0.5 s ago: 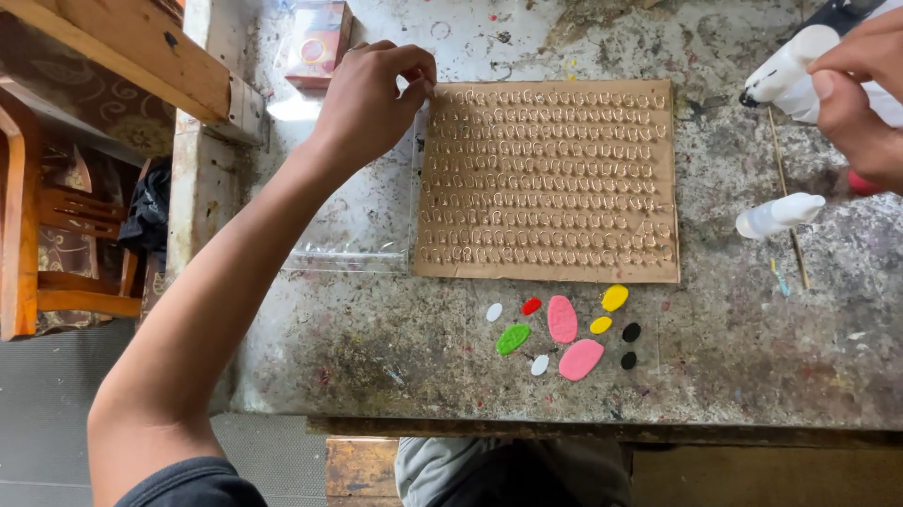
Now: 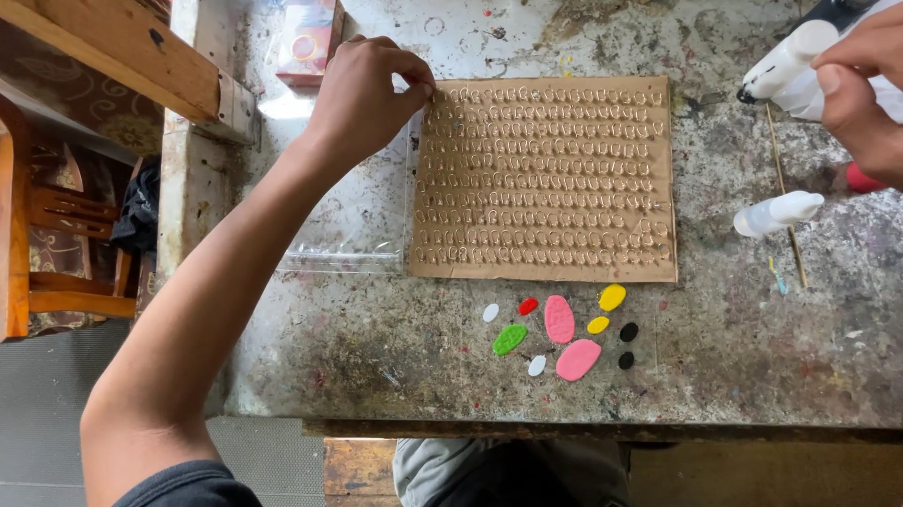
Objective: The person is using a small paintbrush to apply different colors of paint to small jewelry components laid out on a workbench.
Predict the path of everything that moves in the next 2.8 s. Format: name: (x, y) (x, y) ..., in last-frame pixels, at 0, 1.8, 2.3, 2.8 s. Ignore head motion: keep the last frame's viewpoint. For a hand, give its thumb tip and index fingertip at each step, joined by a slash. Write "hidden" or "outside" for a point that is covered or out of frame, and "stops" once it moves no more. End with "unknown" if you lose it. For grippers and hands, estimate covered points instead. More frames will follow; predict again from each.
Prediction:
left hand: (425, 86)/(434, 87) (425, 111)/(427, 109) (378, 125)/(351, 125) (458, 496)/(443, 490)

